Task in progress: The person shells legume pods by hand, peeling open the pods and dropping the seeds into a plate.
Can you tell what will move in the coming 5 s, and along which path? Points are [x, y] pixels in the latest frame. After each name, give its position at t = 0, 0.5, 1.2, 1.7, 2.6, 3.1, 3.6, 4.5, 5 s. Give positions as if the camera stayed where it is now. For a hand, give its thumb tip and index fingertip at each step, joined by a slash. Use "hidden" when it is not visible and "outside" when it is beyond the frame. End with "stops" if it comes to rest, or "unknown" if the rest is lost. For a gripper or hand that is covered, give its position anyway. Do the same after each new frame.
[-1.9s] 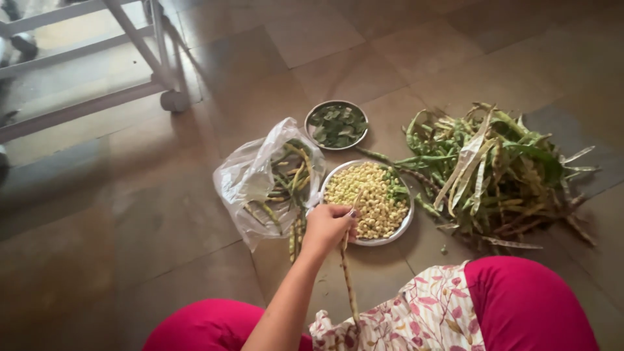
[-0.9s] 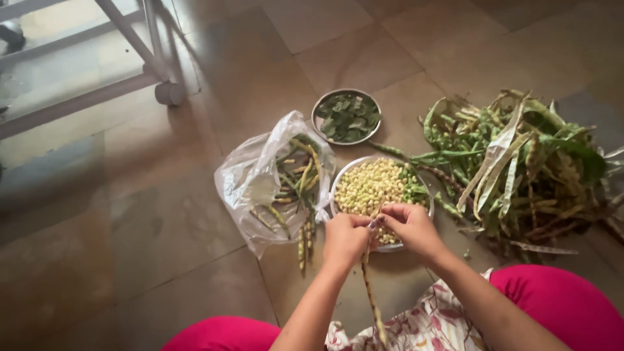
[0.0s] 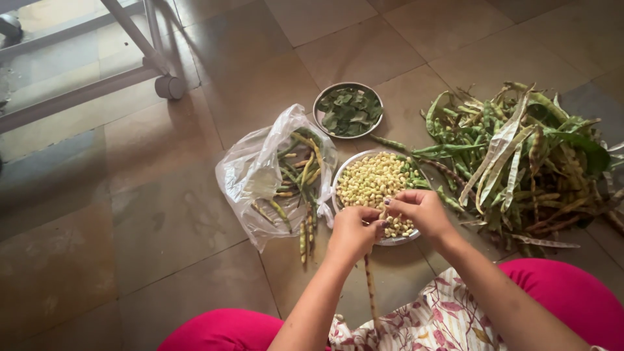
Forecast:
long speckled yellow bean pod: [368, 263] [372, 264] [368, 260] [365, 258] [366, 251] [365, 251] [368, 252] [370, 243] [380, 240]
left hand: [384, 222]/[384, 219] [386, 226]/[383, 220] [379, 220]/[377, 217] [382, 227]/[378, 222] [376, 215]/[371, 204] [376, 215]/[375, 201] [369, 214]/[371, 200] [360, 210]/[353, 194] [359, 209]/[356, 191]
right hand: [392, 203]/[391, 208] [393, 204]/[393, 211] [385, 205]/[386, 204] [387, 215]/[382, 210] [389, 206]/[383, 207] [384, 215]/[376, 214] [384, 209]/[388, 199] [383, 214]/[380, 213] [373, 222]/[365, 225]

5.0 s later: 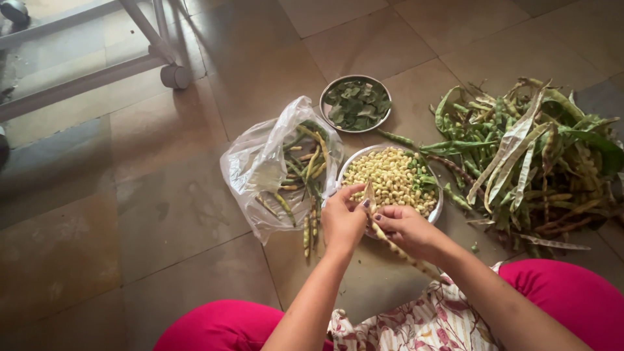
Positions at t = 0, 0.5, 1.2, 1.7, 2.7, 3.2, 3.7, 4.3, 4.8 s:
long speckled yellow bean pod: [384, 237] [384, 232] [384, 228] [378, 222] [379, 220] [374, 217] [376, 211] [375, 214] [369, 209]
left hand: [364, 205]/[360, 186] [365, 211]/[378, 192] [356, 212]/[373, 187] [358, 195]/[361, 182] [354, 205]/[359, 175] [350, 198]/[346, 177] [354, 203]/[352, 187] [354, 203]/[351, 190] [357, 205]/[355, 192]
right hand: [377, 218]/[369, 220] [379, 215]/[379, 229] [380, 214]/[370, 218] [377, 219]/[372, 221] [382, 222]/[368, 211] [383, 221]/[376, 224] [387, 217]/[379, 219] [388, 226]/[378, 210] [382, 223]/[372, 211]

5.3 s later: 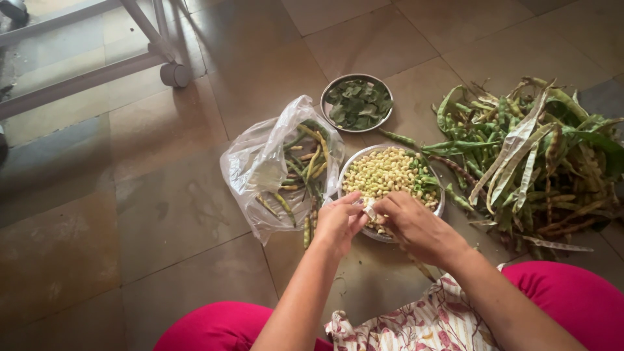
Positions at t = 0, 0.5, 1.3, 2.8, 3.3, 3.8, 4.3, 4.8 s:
long speckled yellow bean pod: [372, 212] [373, 213] [386, 219] [387, 227] [382, 222] [380, 221] [388, 228] [377, 209]
left hand: [360, 208]/[360, 192] [361, 206]/[363, 190] [370, 202]/[370, 180] [377, 215]/[382, 189] [372, 211]/[376, 187] [365, 204]/[370, 185] [376, 208]/[371, 189] [358, 189]/[348, 169]
right hand: [385, 224]/[376, 210] [382, 222]/[377, 207] [421, 188]/[404, 188] [385, 214]/[380, 206] [389, 208]/[384, 204] [407, 198]/[398, 194] [414, 182]/[404, 155] [391, 222]/[382, 226]

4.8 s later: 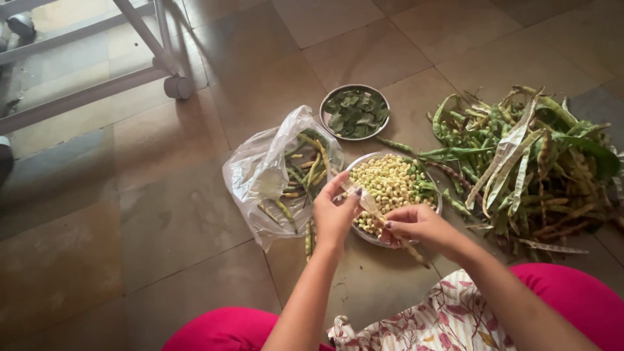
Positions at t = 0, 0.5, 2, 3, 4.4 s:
long speckled yellow bean pod: [376, 212] [374, 213] [364, 207] [355, 202] [349, 201]
left hand: [357, 193]/[347, 173] [371, 219]/[381, 196] [357, 214]/[370, 184] [346, 205]/[354, 181] [350, 204]/[339, 183]
right hand: [390, 225]/[382, 229] [393, 221]/[384, 225] [391, 223]/[383, 232] [387, 238]/[372, 227] [401, 215]/[393, 205]

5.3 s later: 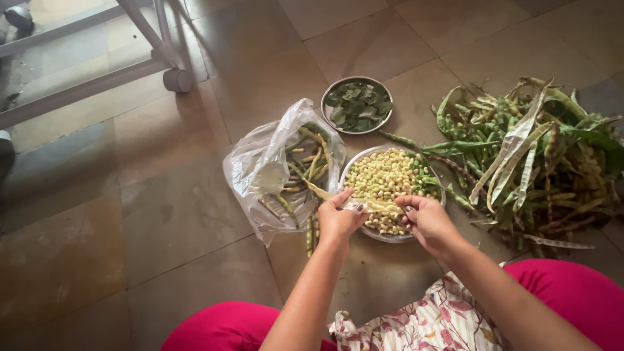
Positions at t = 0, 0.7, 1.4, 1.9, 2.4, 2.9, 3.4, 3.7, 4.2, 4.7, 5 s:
long speckled yellow bean pod: [353, 203] [349, 198] [345, 197] [345, 197] [343, 198] [364, 202] [370, 203] stops
left hand: [362, 209]/[355, 190] [353, 201]/[343, 181] [347, 196]/[337, 176] [347, 198]/[339, 180] [344, 199]/[336, 182] [364, 206]/[358, 180] [378, 213]/[369, 185] [382, 215]/[374, 188] [381, 213]/[378, 188] [367, 207]/[369, 182] [364, 206]/[365, 181]
right hand: [404, 214]/[395, 203] [404, 210]/[397, 203] [403, 217]/[390, 207] [403, 214]/[392, 209] [402, 208]/[394, 206] [408, 194]/[399, 193] [387, 218]/[386, 211] [389, 217]/[389, 215] [390, 212]/[389, 215] [394, 206]/[389, 205] [389, 223]/[381, 213]

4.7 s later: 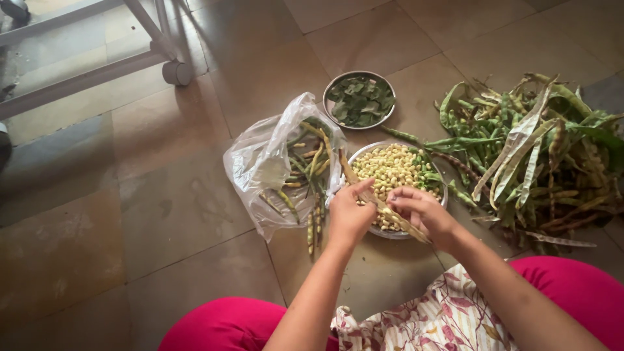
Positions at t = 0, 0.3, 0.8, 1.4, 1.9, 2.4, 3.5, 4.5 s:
left hand: [368, 203]/[370, 177] [366, 202]/[367, 177] [366, 198]/[366, 174] [376, 200]/[365, 178] [374, 207]/[369, 182] [370, 200]/[364, 170] [367, 204]/[361, 176] [366, 201]/[357, 176]
right hand: [396, 203]/[391, 201] [390, 219]/[382, 209] [394, 211]/[392, 204] [389, 214]/[383, 206] [391, 213]/[385, 206] [395, 220]/[385, 209] [403, 193]/[396, 195] [394, 222]/[388, 214]

